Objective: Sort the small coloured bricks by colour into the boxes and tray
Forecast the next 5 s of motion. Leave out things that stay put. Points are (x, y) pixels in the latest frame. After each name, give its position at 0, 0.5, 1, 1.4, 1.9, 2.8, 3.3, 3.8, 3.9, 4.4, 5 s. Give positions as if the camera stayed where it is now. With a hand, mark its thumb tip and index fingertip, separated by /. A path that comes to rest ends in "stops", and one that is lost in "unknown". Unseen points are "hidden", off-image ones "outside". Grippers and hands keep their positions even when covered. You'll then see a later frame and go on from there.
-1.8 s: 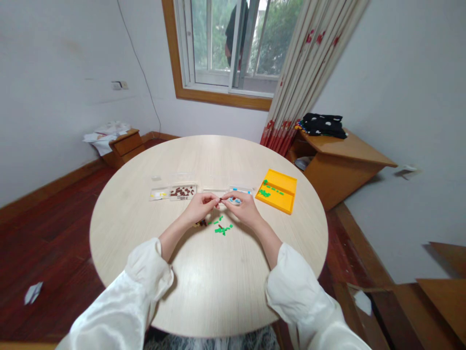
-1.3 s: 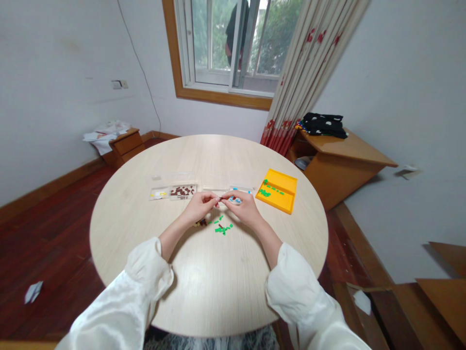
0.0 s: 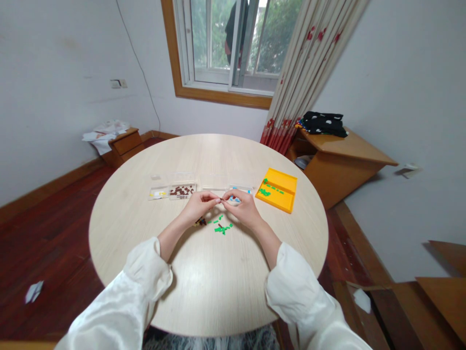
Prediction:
small brown brick: (221, 200) (221, 201) (222, 200) (220, 197) (190, 179) (187, 188) (189, 190) hidden hidden hidden hidden
left hand: (222, 201)/(220, 203) (223, 200)/(221, 204) (224, 202)/(221, 203) (220, 199)/(219, 199) (192, 182)/(191, 181) (187, 190)/(188, 189) (187, 191)/(191, 191) (188, 183)/(188, 184) (187, 181)/(188, 182) (175, 182)/(176, 183) (168, 185)/(170, 185)

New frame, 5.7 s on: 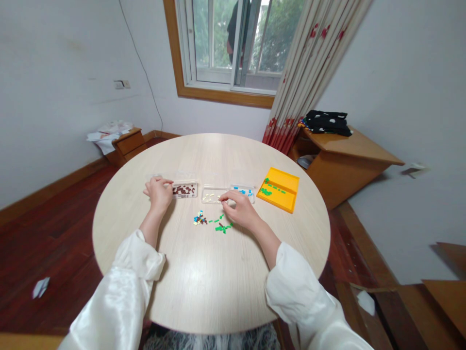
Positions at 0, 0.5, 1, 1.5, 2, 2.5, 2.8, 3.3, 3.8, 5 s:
small brown brick: (205, 222) (205, 222) (201, 221) (201, 221) (207, 212) (210, 203) (211, 202) (212, 201) (209, 197) (183, 187)
left hand: (169, 184)/(173, 184) (171, 187)/(174, 187) (173, 188)/(176, 188) (171, 187)/(176, 188) (175, 182)/(180, 181) (198, 188)/(196, 192) (203, 195)/(201, 198) (214, 204)/(213, 207) (211, 200)/(209, 199) (182, 187)/(183, 187)
right hand: (224, 202)/(219, 204) (218, 208)/(212, 209) (202, 223)/(198, 222) (205, 223)/(200, 224) (210, 215)/(205, 215) (214, 206)/(206, 205) (213, 205)/(208, 203) stops

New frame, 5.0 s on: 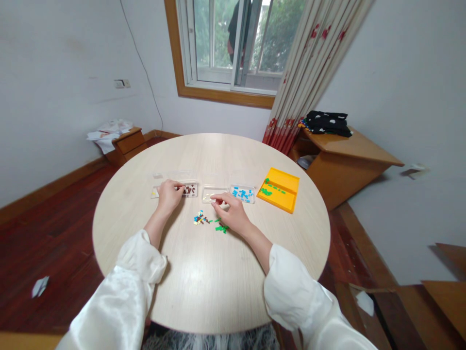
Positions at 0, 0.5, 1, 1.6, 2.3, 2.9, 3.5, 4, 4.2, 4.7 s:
small brown brick: hidden (200, 218) (200, 218) (200, 219) (204, 217) (205, 215) (207, 215) (211, 213) (212, 207) (214, 199)
left hand: (183, 186)/(184, 187) (187, 185)/(185, 192) (183, 188)/(188, 187) (185, 189)/(189, 190) (184, 188)/(188, 189) (186, 187)/(190, 189) (185, 187)/(189, 188) (185, 184)/(190, 184) (197, 189)/(199, 190) (210, 201)/(213, 199)
right hand: (214, 203)/(209, 200) (211, 212)/(204, 211) (207, 223)/(197, 220) (208, 223)/(198, 220) (209, 220)/(200, 218) (209, 218)/(202, 218) (211, 217)/(206, 218) (212, 214)/(210, 216) (213, 209)/(212, 210) (215, 200)/(214, 204)

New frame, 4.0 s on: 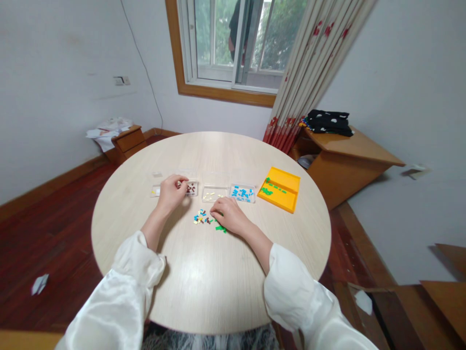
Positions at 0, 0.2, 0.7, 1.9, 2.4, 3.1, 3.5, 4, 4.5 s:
small brown brick: (211, 212) (212, 207) (214, 198) (187, 184) hidden hidden hidden hidden hidden
left hand: (185, 183)/(189, 183) (197, 188)/(199, 188) (210, 201)/(213, 199) (187, 184)/(188, 184) (192, 187)/(193, 187) (188, 186)/(194, 188) (189, 187)/(194, 190) (190, 188)/(195, 191) (202, 191)/(202, 194)
right hand: (212, 213)/(210, 216) (213, 208)/(212, 209) (215, 199)/(214, 203) (215, 199)/(212, 202) (214, 200)/(211, 203) (214, 203)/(209, 205) (213, 215)/(203, 214) (212, 213)/(209, 215) (215, 209)/(213, 211)

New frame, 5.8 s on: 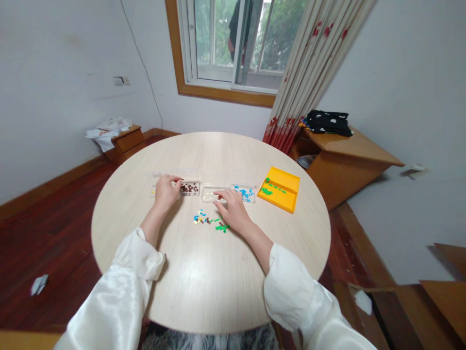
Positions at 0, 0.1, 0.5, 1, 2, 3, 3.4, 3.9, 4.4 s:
small blue brick: hidden hidden (206, 215) (206, 215) (217, 205) (234, 197) hidden hidden hidden
right hand: (215, 201)/(212, 195) (215, 202)/(212, 196) (214, 203)/(211, 199) (214, 210)/(207, 210) (218, 204)/(216, 206) (229, 195)/(222, 194) (210, 214)/(200, 213) (208, 213)/(202, 213) (211, 212)/(207, 215)

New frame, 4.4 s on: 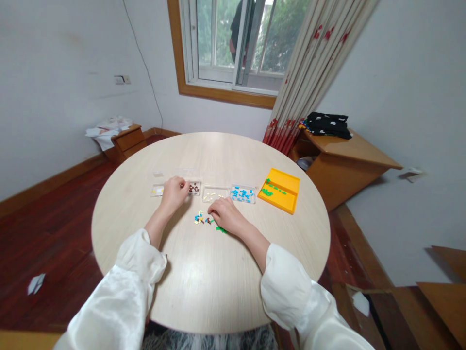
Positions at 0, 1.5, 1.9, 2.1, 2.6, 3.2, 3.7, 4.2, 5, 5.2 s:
small blue brick: hidden hidden hidden hidden (204, 217) (205, 218) (205, 218) (216, 198) (232, 197) (232, 198)
left hand: (188, 182)/(187, 190) (196, 187)/(194, 194) (201, 196)/(198, 201) (199, 203)/(198, 208) (196, 212)/(201, 213) stops
right hand: (212, 213)/(208, 216) (215, 207)/(212, 207) (206, 216)/(198, 213) (206, 216)/(201, 215) (206, 217)/(204, 219) (205, 219)/(203, 221) (207, 219)/(205, 222) (215, 198)/(215, 199) (227, 195)/(223, 196) (227, 196)/(222, 197)

